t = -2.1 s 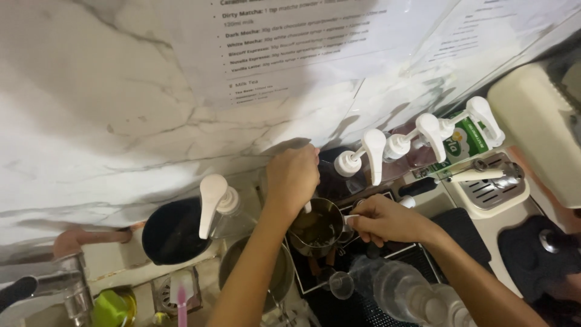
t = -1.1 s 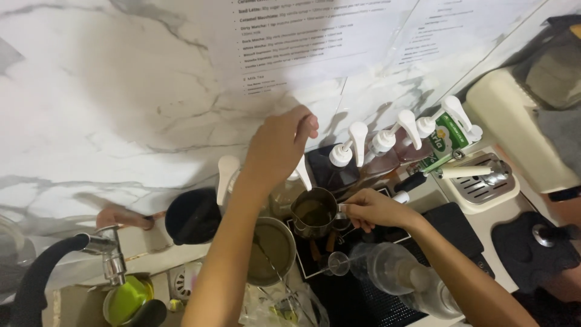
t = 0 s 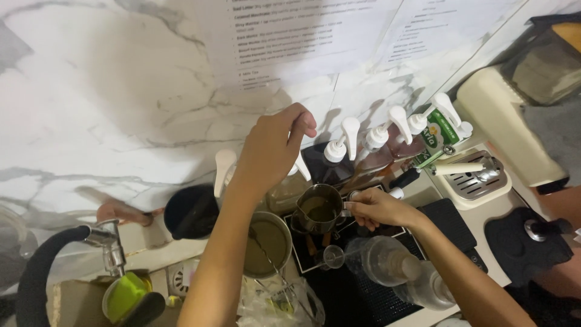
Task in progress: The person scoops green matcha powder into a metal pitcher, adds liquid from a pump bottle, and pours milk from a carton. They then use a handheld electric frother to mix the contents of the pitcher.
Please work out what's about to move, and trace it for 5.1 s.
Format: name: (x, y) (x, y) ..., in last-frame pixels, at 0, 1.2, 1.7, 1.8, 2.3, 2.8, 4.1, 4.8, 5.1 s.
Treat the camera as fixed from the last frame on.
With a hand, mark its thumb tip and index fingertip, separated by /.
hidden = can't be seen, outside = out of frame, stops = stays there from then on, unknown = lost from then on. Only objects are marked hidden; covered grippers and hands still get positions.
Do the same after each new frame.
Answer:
left hand: (307, 116)/(310, 127) (300, 131)/(304, 135) (280, 154)/(296, 139) (280, 160)/(298, 140) (280, 155)/(296, 139) (279, 155)/(294, 139) (289, 158)/(297, 138) (290, 159)/(300, 141) (290, 158)/(301, 140)

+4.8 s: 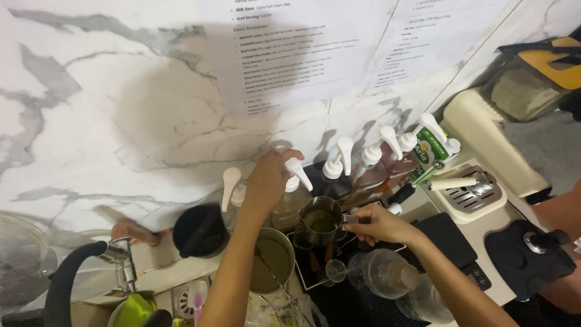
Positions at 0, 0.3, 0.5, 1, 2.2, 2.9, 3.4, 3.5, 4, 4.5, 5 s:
small metal pitcher: (320, 221) (321, 220) (320, 220) (318, 221) (317, 220) (318, 215) (318, 214) (317, 214) (319, 212) (318, 212) (314, 208)
left hand: (291, 176)/(300, 159) (290, 175)/(301, 158) (291, 174)/(300, 157) (294, 169)/(290, 160) (295, 166)/(289, 151) (301, 179)/(289, 150) (304, 133)/(311, 151) (308, 131)/(313, 150) (315, 134)/(305, 146) (320, 147)/(301, 153) (327, 154)/(312, 157)
right hand: (347, 227)/(355, 235) (347, 227)/(354, 235) (347, 227)/(354, 235) (346, 227)/(354, 235) (342, 226)/(353, 234) (345, 223)/(353, 231) (344, 220)/(355, 229) (344, 221)/(354, 230) (346, 220)/(353, 228) (345, 219)/(354, 227) (341, 213)/(351, 223)

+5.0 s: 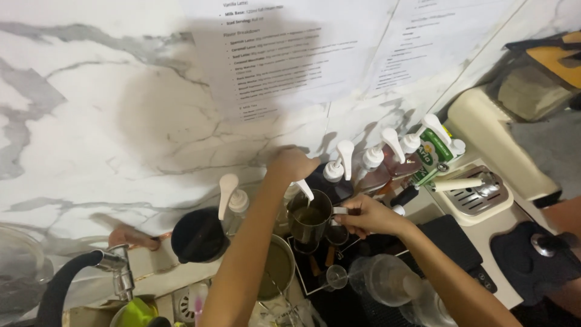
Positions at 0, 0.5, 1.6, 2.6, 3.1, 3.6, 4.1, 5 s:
small metal pitcher: (310, 214) (310, 217) (337, 249) (355, 326) outside outside outside outside
green Arla milk carton: (435, 153) (435, 153) (435, 153) (425, 142) (464, 165) outside outside outside
left hand: (321, 158)/(306, 161) (317, 165)/(302, 164) (322, 254)/(313, 212) unknown
right hand: (337, 219)/(348, 228) (337, 215)/(344, 224) (374, 259)/(381, 267) (409, 156)/(436, 140) (445, 178)/(492, 164) outside outside outside

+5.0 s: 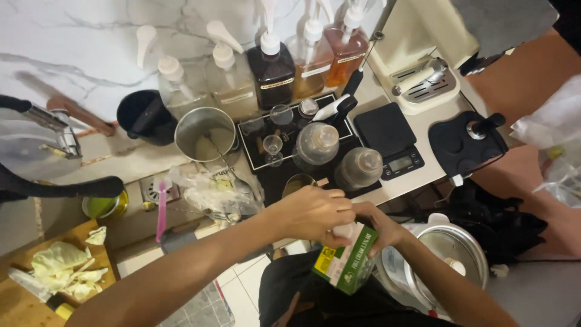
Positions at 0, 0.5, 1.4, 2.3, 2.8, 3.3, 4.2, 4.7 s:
green Arla milk carton: (350, 257) (368, 231) (369, 230) (363, 232) stops
left hand: (347, 243)/(336, 221) (339, 214)/(365, 212) (361, 191)/(335, 199) (336, 215)/(350, 199) (340, 210)/(336, 197) (328, 196)/(349, 196) (321, 190)/(332, 193) (322, 190)/(330, 192)
right hand: (372, 255)/(347, 213) (378, 223)/(343, 197) (375, 222)/(351, 200) (369, 222)/(339, 199) (368, 219)/(337, 195) (365, 222)/(339, 197) (343, 210)/(328, 200) (339, 207)/(328, 200)

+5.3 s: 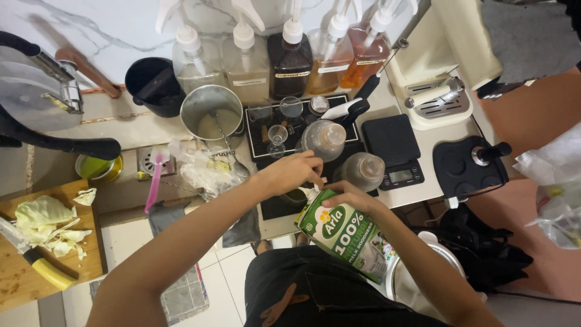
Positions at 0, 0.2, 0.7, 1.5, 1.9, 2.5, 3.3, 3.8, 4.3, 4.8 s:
green Arla milk carton: (345, 234) (345, 235) (344, 233) (331, 230) (335, 234) (387, 241) (475, 191) (451, 68) (437, 31) (409, 44)
left hand: (319, 186)/(320, 190) (316, 186)/(320, 189) (316, 186)/(320, 189) (321, 199)/(318, 186) (345, 204)/(331, 199) (416, 224)/(427, 212) (493, 163)/(534, 142) (396, 75)/(397, 68) (345, 94)/(345, 89) (344, 83)/(346, 78)
right hand: (326, 205)/(319, 197) (326, 205)/(319, 196) (325, 206)/(319, 199) (326, 222)/(318, 195) (339, 238)/(331, 197) (403, 250)/(398, 205) (510, 201)/(494, 147) (452, 64)/(490, 56) (432, 24)/(469, 24) (407, 53)/(437, 47)

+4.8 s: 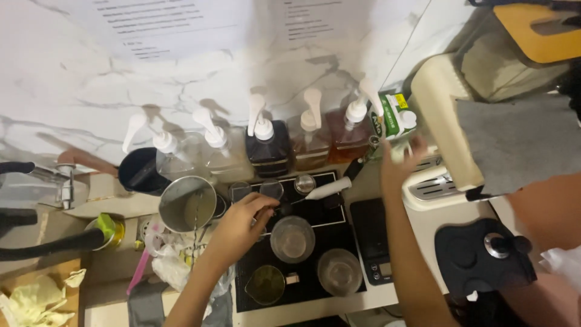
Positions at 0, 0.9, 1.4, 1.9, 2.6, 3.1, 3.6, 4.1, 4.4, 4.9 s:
small metal pitcher: (266, 284) (266, 284) (266, 284) (266, 284) (266, 284) (258, 296) (259, 307) (255, 309) (253, 312) (252, 316)
white handheld electric frother: (330, 189) (350, 181) (339, 246) (345, 269) (408, 325) outside outside outside outside outside
thin metal frother whisk attachment: hidden (237, 263) (251, 312) (245, 304) (290, 319) outside outside outside outside hidden
left hand: (272, 213)/(277, 205) (231, 274)/(238, 263) (266, 308)/(269, 298) outside outside/(218, 306) (260, 326)/(226, 288) outside/(228, 301) outside/(219, 306) outside/(215, 310) outside/(209, 317)
right hand: (382, 145)/(415, 139) (355, 204)/(352, 185) (338, 276)/(337, 252) (372, 295)/(346, 291) outside outside outside outside outside outside

